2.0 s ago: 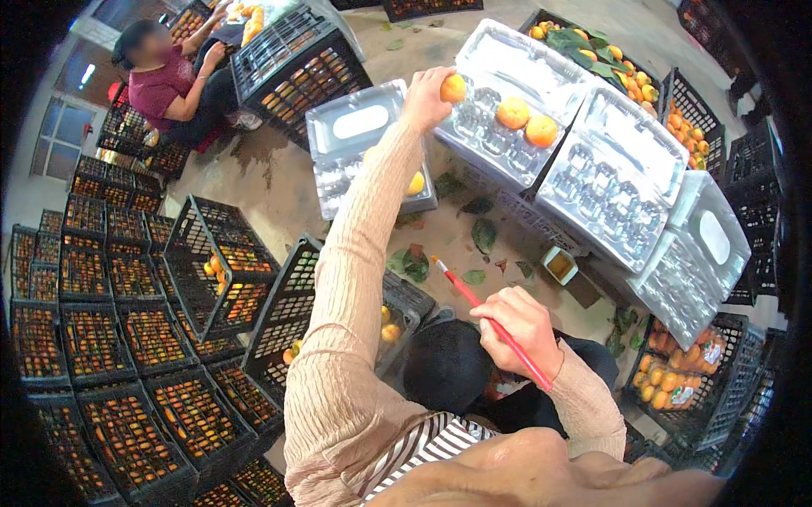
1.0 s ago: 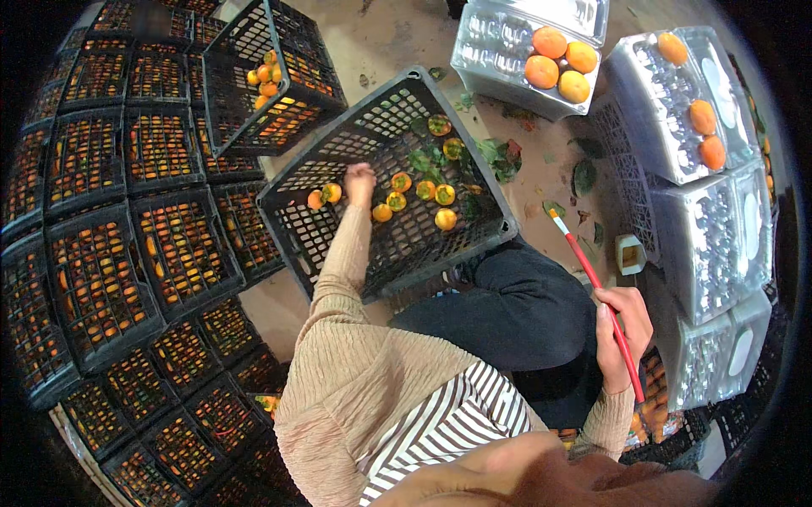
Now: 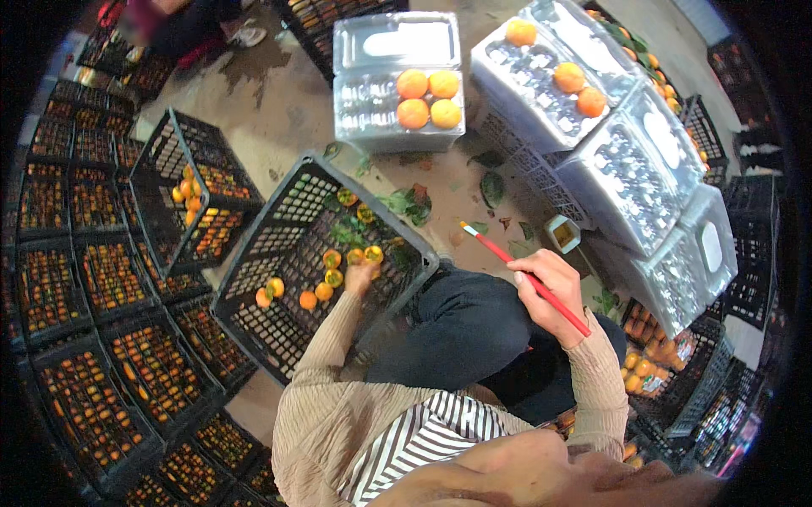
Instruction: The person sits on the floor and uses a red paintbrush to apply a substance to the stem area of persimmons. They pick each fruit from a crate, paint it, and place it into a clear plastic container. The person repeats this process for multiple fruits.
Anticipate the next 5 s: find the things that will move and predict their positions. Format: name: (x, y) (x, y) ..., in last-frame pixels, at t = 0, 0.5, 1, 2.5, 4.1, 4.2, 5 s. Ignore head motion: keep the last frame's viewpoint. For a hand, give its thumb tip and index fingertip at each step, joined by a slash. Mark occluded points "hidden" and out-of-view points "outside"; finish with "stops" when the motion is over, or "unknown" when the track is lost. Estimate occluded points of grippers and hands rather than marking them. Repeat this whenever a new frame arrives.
red paintbrush: (527, 276) (557, 270) (565, 285) (477, 356) (509, 277) (511, 278) (544, 290)
yellow-orange persimmon: (370, 270) (433, 204) (459, 209) (566, 119) stops
yellow-orange persimmon: (275, 288) (275, 288) (275, 288) (275, 288) (330, 246) (335, 242) (448, 209)
left hand: (377, 264)/(372, 263) (419, 200)/(433, 174) (435, 193)/(465, 185) (301, 265)/(299, 261) (340, 261)/(323, 225) (343, 256)/(331, 220) (415, 193)/(451, 192)
right hand: (521, 276)/(517, 266) (566, 280)/(561, 267) (572, 288)/(565, 281) (537, 463)/(527, 404) (519, 279)/(511, 268) (518, 283)/(511, 271) (545, 287)/(539, 279)

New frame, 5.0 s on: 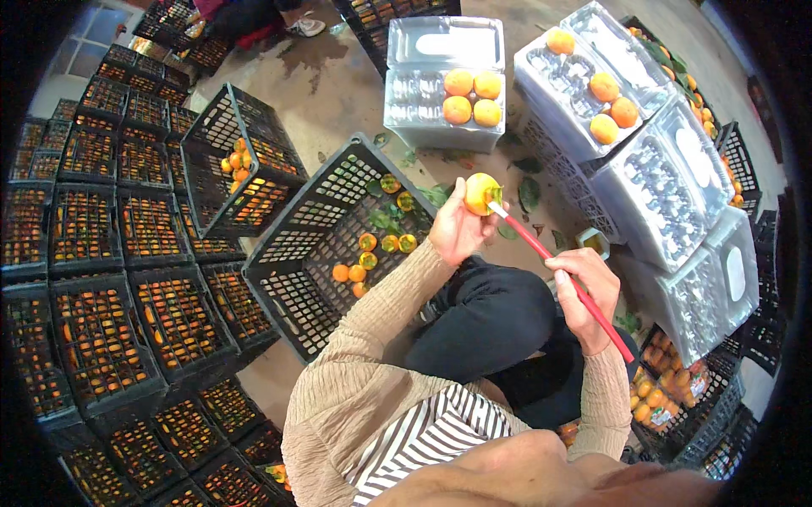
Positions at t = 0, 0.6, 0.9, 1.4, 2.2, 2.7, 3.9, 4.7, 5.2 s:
red paintbrush: (562, 276) (564, 268) (561, 263) (562, 276) (563, 273) (572, 278) (581, 251) (574, 229) (578, 235)
yellow-orange persimmon: (482, 194) (400, 82) stops
yellow persimmon: (358, 273) (358, 273) (358, 273) (358, 273) (363, 245) (418, 188) (525, 212) hidden hidden
yellow persimmon with green calyx: (368, 260) (368, 260) (368, 260) (368, 260) (374, 257) (423, 227) (499, 252) (546, 251) (559, 249)
left hand: (454, 179)/(488, 183) (406, 90)/(401, 71) (394, 98)/(384, 70) (327, 265)/(316, 263) (352, 241)/(370, 244) (395, 176)/(439, 191) (505, 187)/(538, 218) (382, 196)/(373, 190) (367, 193)/(379, 197)
right hand: (564, 274)/(558, 265) (561, 267)/(559, 258) (559, 265)/(555, 253) (568, 279)/(562, 271) (560, 272)/(556, 264) (567, 278)/(564, 262) (563, 266)/(572, 244) (542, 276)/(565, 242) (548, 274)/(570, 239)

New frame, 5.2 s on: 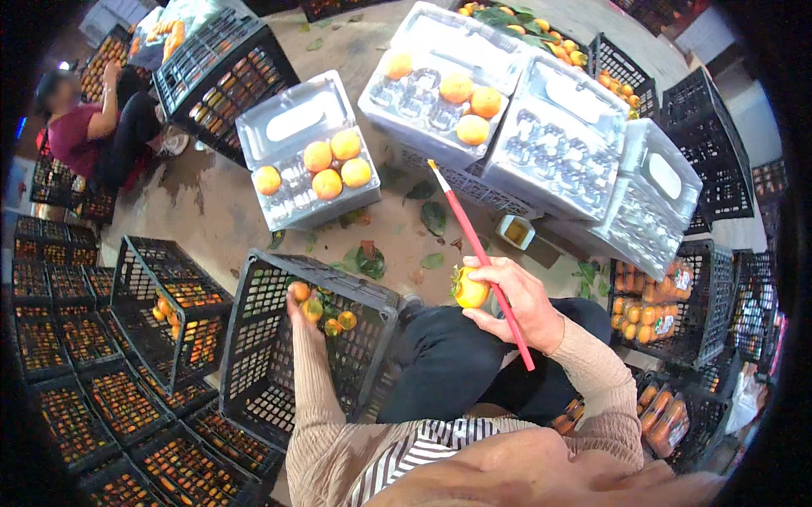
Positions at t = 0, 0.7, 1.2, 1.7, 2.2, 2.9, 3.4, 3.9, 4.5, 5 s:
red paintbrush: (483, 262) (654, 209) (575, 281) (541, 245) (712, 138) (561, 301) (576, 293) (573, 288) (534, 285) (518, 282)
yellow persimmon: hidden (419, 275) (454, 274) (487, 273) (453, 238) (449, 241) (504, 146) (523, 119) stops
orange persimmon: (299, 292) (434, 258) (487, 255) (558, 288) (676, 96) hidden hidden hidden hidden hidden
left hand: (286, 291)/(299, 288) (435, 257)/(403, 203) (459, 237)/(447, 210) (507, 276)/(505, 235) (429, 223)/(455, 222) (422, 224)/(453, 219) (507, 163)/(495, 125) (514, 127)/(519, 97) (297, 332)/(295, 331) (359, 319)/(338, 318)
right hand: (473, 311)/(477, 274) (661, 188)/(641, 169) (583, 290)/(573, 279) (514, 282)/(534, 250) (700, 127)/(690, 115) (575, 302)/(563, 299) (581, 290)/(574, 290) (577, 289)/(570, 287) (552, 287)/(540, 285) (529, 281)/(520, 282)

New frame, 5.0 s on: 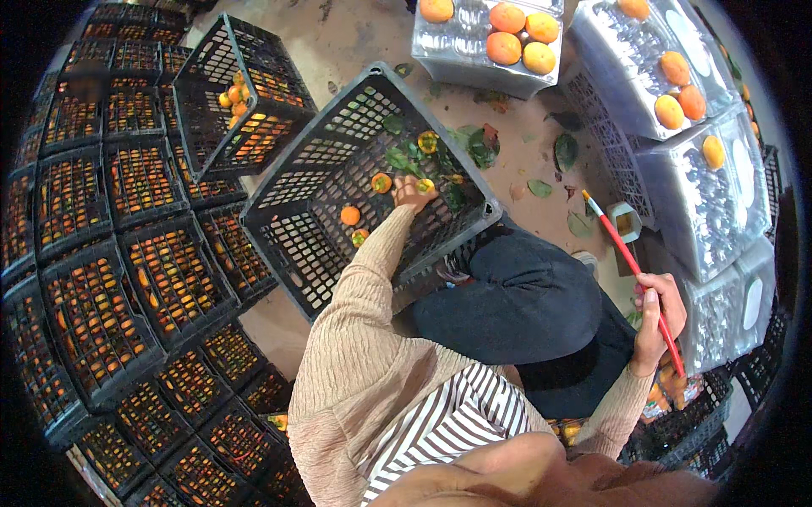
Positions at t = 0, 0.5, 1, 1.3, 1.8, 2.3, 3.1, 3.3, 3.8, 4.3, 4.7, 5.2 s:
red paintbrush: (642, 279) (644, 273) (595, 211) (588, 193) (619, 198) (636, 196) hidden hidden (670, 301) (668, 332) (648, 328) (627, 330)
yellow persimmon with green calyx: (429, 142) (429, 144) (490, 204) (563, 246) (588, 239) (599, 240) hidden hidden hidden hidden hidden hidden
deep orange persimmon: (350, 215) (350, 215) (350, 215) (350, 215) (356, 210) (396, 202) (575, 181) (593, 173) (585, 176) (611, 196) (723, 259) (727, 298)
orange persimmon: (360, 237) (360, 237) (360, 237) (360, 237) (378, 205) (401, 166) (764, 239) hidden hidden hidden hidden hidden
left hand: (439, 196)/(417, 182) (414, 136)/(425, 132) (490, 206)/(486, 180) (510, 224)/(521, 192) (367, 212)/(346, 213) (383, 170)/(407, 170) (566, 143)/(591, 164) (576, 144)/(605, 166) (567, 156)/(590, 156) (599, 179)/(612, 167) (717, 269)/(728, 237) (715, 297)/(738, 298)
right hand: (651, 287)/(642, 280) (652, 282)/(643, 275) (581, 273)/(591, 246) (563, 274)/(580, 234) (577, 265)/(605, 229) (583, 269)/(625, 226) unknown

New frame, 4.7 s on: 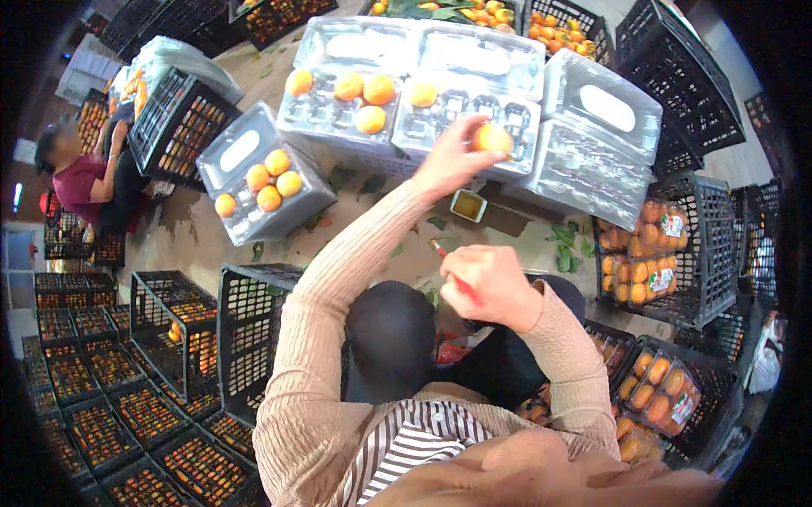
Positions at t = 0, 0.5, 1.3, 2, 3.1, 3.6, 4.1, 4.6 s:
red paintbrush: (457, 274) (458, 290) (415, 275) (400, 270) (416, 274) (473, 252) (422, 209) (422, 203)
deep orange persimmon: (492, 141) (565, 143) stops
orange persimmon with green calyx: (294, 335) (294, 335) (294, 335) (294, 337) (346, 276) (360, 256) (410, 248) (416, 219)
orange persimmon with green calyx: (313, 342) (313, 342) (313, 342) (289, 316) (340, 244) (358, 222) (412, 213) (425, 175)
left hand: (495, 154)/(485, 121) (557, 158)/(573, 128) (302, 346)/(292, 357) (277, 327)/(288, 313) (324, 244)/(337, 220) (345, 218)/(358, 196) (389, 204)/(422, 199) (342, 210)/(385, 196)
right hand: (453, 281)/(455, 278) (451, 289)/(456, 282) (421, 277)/(413, 274) (404, 272)/(397, 266) (431, 276)/(422, 275) (479, 251)/(467, 246) (412, 273)/(412, 221) (422, 232)/(411, 198)

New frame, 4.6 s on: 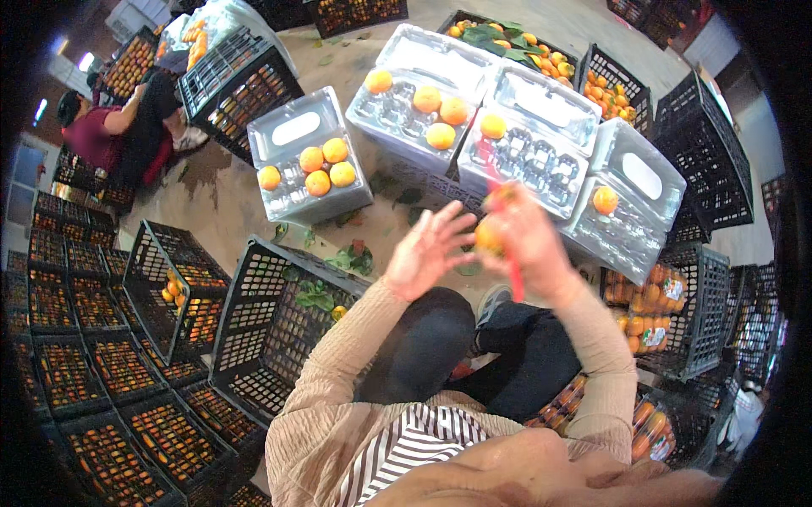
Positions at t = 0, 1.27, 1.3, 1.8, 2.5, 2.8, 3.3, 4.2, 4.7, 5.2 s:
red paintbrush: (502, 222) (521, 116) (522, 113) (498, 168) (669, 123) (605, 232) (529, 291) (541, 304) (552, 301) (568, 287)
yellow persimmon: (492, 127) (506, 128) (504, 127) (471, 200) (645, 90) hidden hidden hidden hidden hidden
yellow persimmon with green calyx: (339, 313) (310, 301) (310, 299) (460, 235) (442, 232) (431, 214) (440, 225) (460, 229) (459, 234) (516, 207)
left hand: (422, 209)/(460, 208) (299, 296)/(305, 289) (295, 291)/(302, 287) (473, 207)/(470, 191) (427, 202)/(449, 205) (413, 201)/(436, 199) (426, 209)/(449, 212) (449, 214)/(471, 221) (453, 218)/(471, 219) (526, 219)/(528, 192)
right hand: (492, 247)/(498, 215) (508, 141)/(514, 120) (506, 141)/(513, 121) (475, 222)/(487, 198) (639, 113)/(647, 105) (597, 208)/(584, 200) (550, 314)/(544, 304) (546, 311)/(543, 306) (558, 303)/(551, 299) (570, 316)/(571, 304)

